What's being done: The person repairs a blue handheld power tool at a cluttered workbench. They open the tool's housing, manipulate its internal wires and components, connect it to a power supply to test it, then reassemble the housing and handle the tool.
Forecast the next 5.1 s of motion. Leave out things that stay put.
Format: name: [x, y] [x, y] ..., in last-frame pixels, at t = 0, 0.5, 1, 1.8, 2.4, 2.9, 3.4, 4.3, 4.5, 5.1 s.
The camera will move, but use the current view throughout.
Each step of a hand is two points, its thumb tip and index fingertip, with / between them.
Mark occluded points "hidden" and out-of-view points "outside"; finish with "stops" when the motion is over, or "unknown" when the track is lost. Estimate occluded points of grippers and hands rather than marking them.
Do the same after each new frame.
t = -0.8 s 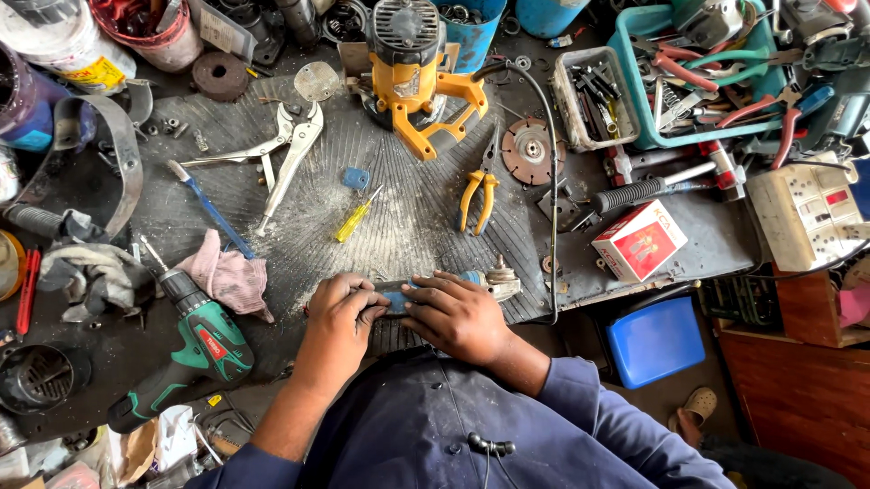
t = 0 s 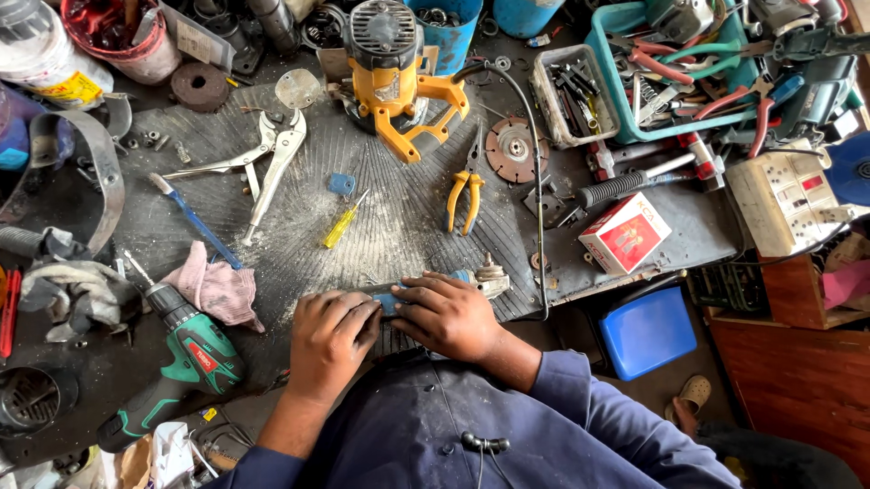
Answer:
blue angle grinder: [405, 295] [407, 294] [402, 296] [402, 298] [409, 301] [412, 297] [418, 295] [425, 301] [428, 311] [427, 296]
green cordless drill: [194, 359] [194, 359] [200, 350] [263, 387] [279, 378] [296, 325] [335, 298] [199, 331] [179, 323] [179, 323]
left hand: [376, 312]/[375, 302] [384, 311]/[376, 301] [244, 380]/[174, 312] [269, 423]/[263, 358] [280, 405]/[271, 342] [287, 381]/[286, 320] [329, 346]/[325, 279] [181, 356]/[210, 315] [302, 346]/[292, 307] [331, 301]/[303, 293]
right hand: [395, 325]/[401, 306] [396, 326]/[402, 307] [391, 319]/[397, 301] [373, 318]/[376, 263] [371, 320]/[371, 262] [369, 318]/[370, 264] [374, 318]/[371, 263] [486, 272]/[510, 268] [492, 297]/[510, 283] [492, 319]/[494, 282]

